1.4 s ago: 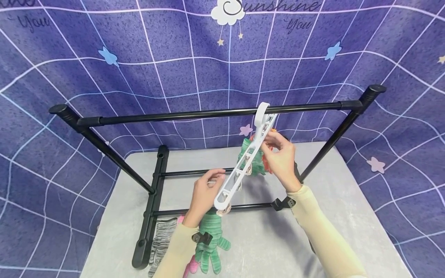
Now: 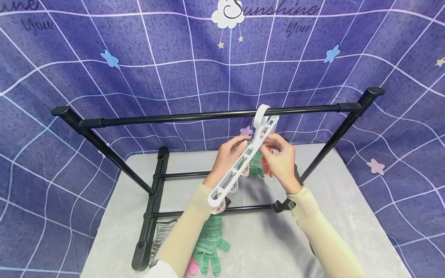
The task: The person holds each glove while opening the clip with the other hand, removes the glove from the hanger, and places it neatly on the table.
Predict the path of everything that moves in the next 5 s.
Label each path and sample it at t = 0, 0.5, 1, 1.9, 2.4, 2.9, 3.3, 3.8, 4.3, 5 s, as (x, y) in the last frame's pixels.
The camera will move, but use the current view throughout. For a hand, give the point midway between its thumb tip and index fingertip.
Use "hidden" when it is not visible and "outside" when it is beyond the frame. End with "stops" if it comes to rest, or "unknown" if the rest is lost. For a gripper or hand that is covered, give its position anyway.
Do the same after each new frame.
left hand: (244, 140) (245, 142) (246, 145) (246, 147) (246, 147) (246, 148) (246, 148) (245, 152) (245, 153) (243, 156)

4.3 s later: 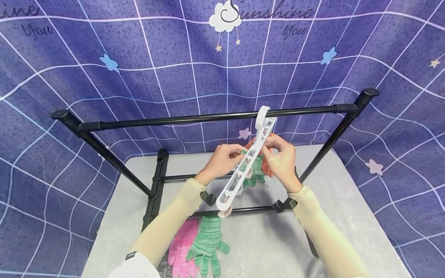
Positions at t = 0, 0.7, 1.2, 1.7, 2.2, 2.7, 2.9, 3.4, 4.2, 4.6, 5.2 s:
green knit glove: (254, 170) (253, 173) (252, 176) (250, 178) (248, 181) (248, 185) (246, 186) (244, 190) (242, 199) (243, 203) (238, 203)
left hand: (244, 155) (242, 157) (240, 159) (237, 162) (235, 165) (233, 171) (232, 173) (229, 176) (229, 185) (227, 188) (228, 190)
right hand: (256, 144) (256, 144) (256, 144) (258, 143) (258, 143) (259, 143) (260, 143) (259, 144) (268, 142) (266, 134) (261, 131)

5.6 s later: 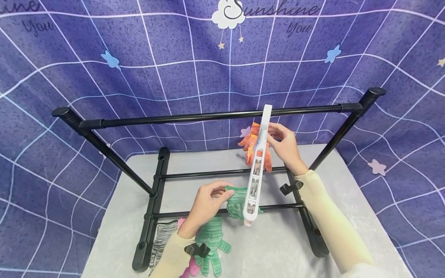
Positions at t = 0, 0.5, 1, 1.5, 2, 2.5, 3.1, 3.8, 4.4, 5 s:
white clip hanger: (259, 161) (266, 163) (271, 162) (271, 162) (274, 162) stops
green knit glove: (238, 203) (241, 204) (241, 207) (241, 216) (244, 225) (246, 233) (244, 245) (237, 244) (235, 242) (235, 240)
left hand: (230, 189) (230, 191) (230, 195) (230, 202) (232, 212) (234, 218) (233, 227) (229, 228) (227, 221) (223, 221)
right hand: (261, 130) (257, 131) (255, 135) (254, 136) (253, 135) stops

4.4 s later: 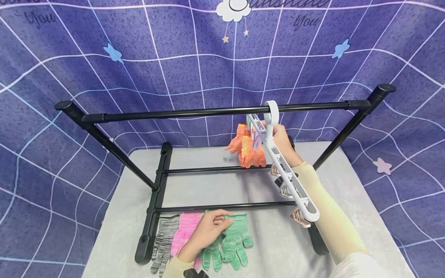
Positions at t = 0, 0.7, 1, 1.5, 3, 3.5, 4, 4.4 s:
left hand: (229, 218) (225, 217) (223, 218) (222, 219) (221, 212) (213, 187) (224, 170) (229, 157)

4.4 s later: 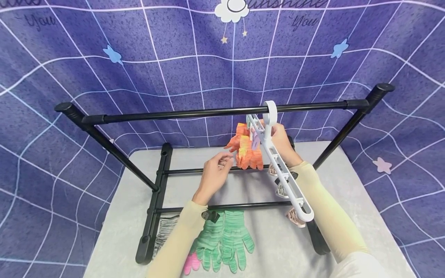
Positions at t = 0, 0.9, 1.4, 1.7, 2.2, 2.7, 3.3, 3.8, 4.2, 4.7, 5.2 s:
left hand: (228, 157) (233, 142) (238, 138) (241, 137) (242, 139) (243, 141) stops

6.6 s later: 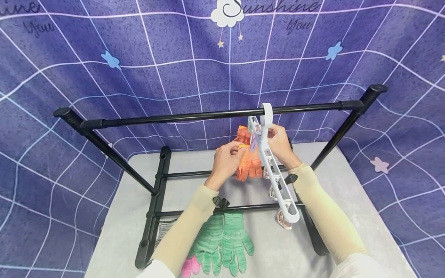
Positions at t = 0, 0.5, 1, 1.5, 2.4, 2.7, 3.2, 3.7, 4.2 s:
orange knit glove: (249, 163) (248, 165) (246, 166) (245, 168) (245, 174) (245, 178) (245, 182) (246, 191) (246, 196)
left hand: (241, 147) (238, 149) (237, 151) (235, 153) (234, 160) (234, 163) (233, 168) (234, 175) (234, 180)
right hand: (254, 133) (255, 133) (255, 133) (254, 134) (255, 131) (258, 133) (265, 125) (260, 121) (256, 122)

